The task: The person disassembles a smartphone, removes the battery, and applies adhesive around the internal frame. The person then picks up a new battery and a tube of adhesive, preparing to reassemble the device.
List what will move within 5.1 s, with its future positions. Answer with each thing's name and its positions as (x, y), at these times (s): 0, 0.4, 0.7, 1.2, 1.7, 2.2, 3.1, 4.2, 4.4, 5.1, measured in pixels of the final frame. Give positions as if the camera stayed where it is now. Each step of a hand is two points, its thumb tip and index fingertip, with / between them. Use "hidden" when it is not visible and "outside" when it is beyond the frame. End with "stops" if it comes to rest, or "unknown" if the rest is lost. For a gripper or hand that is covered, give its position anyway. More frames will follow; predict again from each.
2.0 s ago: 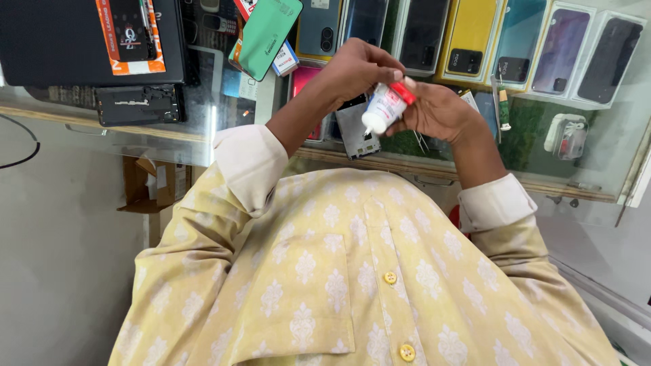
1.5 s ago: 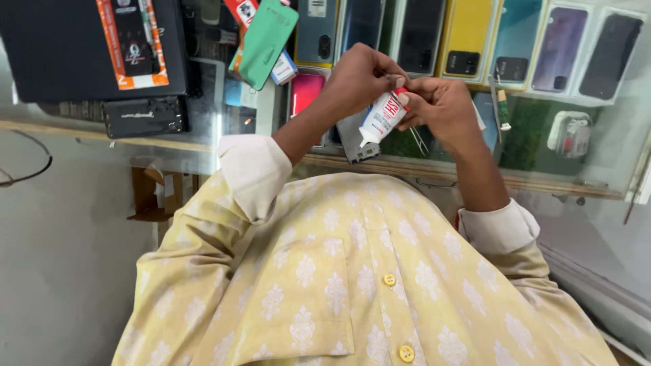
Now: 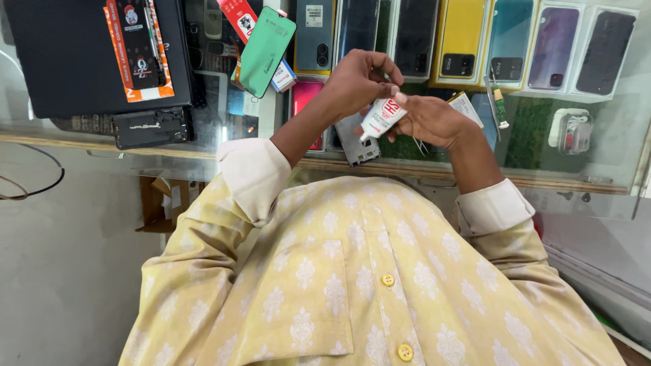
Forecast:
white and red adhesive tube: (382, 116) (388, 109) (403, 96) (385, 108) (384, 107) (434, 75) (468, 94) (462, 137) (460, 138) (455, 142)
black and silver phone frame: (354, 136) (354, 136) (354, 136) (354, 132) (357, 133) (377, 122) (388, 141) (389, 162) stops
left hand: (396, 88)/(398, 84) (396, 68)/(400, 65) (323, 83)/(322, 74) (352, 127)/(324, 94) (351, 107)/(332, 90) (364, 99)/(360, 78) (382, 121)/(385, 90) (388, 144)/(393, 109) stops
right hand: (399, 90)/(373, 106) (406, 88)/(372, 105) (428, 85)/(393, 82) (408, 99)/(380, 91) (408, 97)/(376, 92) (468, 75)/(423, 55) (499, 115)/(475, 81) (485, 176)/(489, 111) (477, 176)/(484, 112) (473, 183)/(484, 114)

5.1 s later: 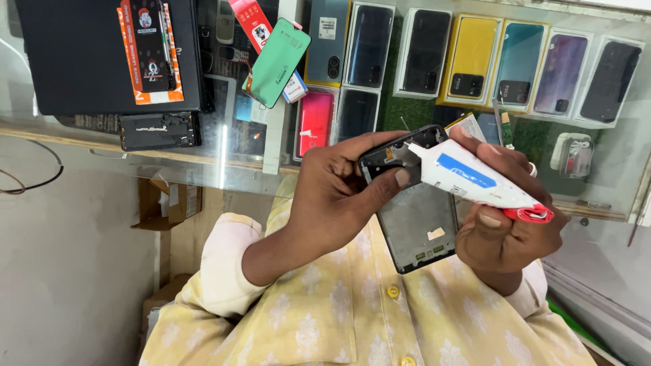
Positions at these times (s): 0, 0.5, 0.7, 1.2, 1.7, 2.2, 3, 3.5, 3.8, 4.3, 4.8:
white and red adhesive tube: (474, 178) (475, 178) (471, 177) (463, 174) (449, 167) (444, 165) (452, 167) (453, 173) (455, 171) (459, 167) (457, 162)
black and silver phone frame: (411, 200) (411, 200) (409, 199) (403, 200) (394, 197) stops
left hand: (404, 176)/(410, 141) (403, 175)/(409, 139) (401, 175)/(407, 141) (393, 174)/(399, 140) (384, 170)/(390, 137) (380, 169)/(385, 134) (383, 169)/(387, 133) (384, 172)/(388, 136) (385, 172)/(388, 136) (384, 172)/(389, 131) (383, 170)/(390, 129)
right hand: (492, 221)/(504, 152) (489, 218)/(503, 151) (487, 217)/(502, 149) (477, 216)/(488, 147) (458, 205)/(470, 138) (455, 203)/(466, 136) (464, 206)/(473, 142) (467, 208)/(477, 148) (467, 210)/(478, 148) (472, 207)/(482, 145) (475, 192)/(478, 135)

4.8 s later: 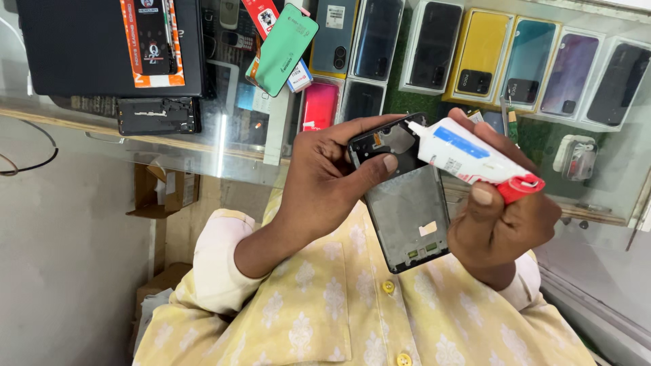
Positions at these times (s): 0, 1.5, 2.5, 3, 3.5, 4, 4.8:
white and red adhesive tube: (471, 158) (472, 160) (477, 163) (477, 161) (480, 160) (482, 158) (422, 115)
black and silver phone frame: (401, 193) (400, 193) (399, 195) (398, 193) (401, 193) (401, 192) (378, 155)
left hand: (392, 164)/(401, 122) (391, 165)/(401, 123) (391, 165)/(401, 123) (390, 165)/(400, 123) (394, 165)/(403, 123) (393, 163)/(403, 122) (371, 127)/(372, 100)
right hand: (490, 190)/(493, 131) (486, 200)/(495, 140) (488, 203)/(502, 144) (489, 201)/(501, 143) (492, 201)/(505, 143) (494, 197)/(506, 143) (430, 130)/(432, 101)

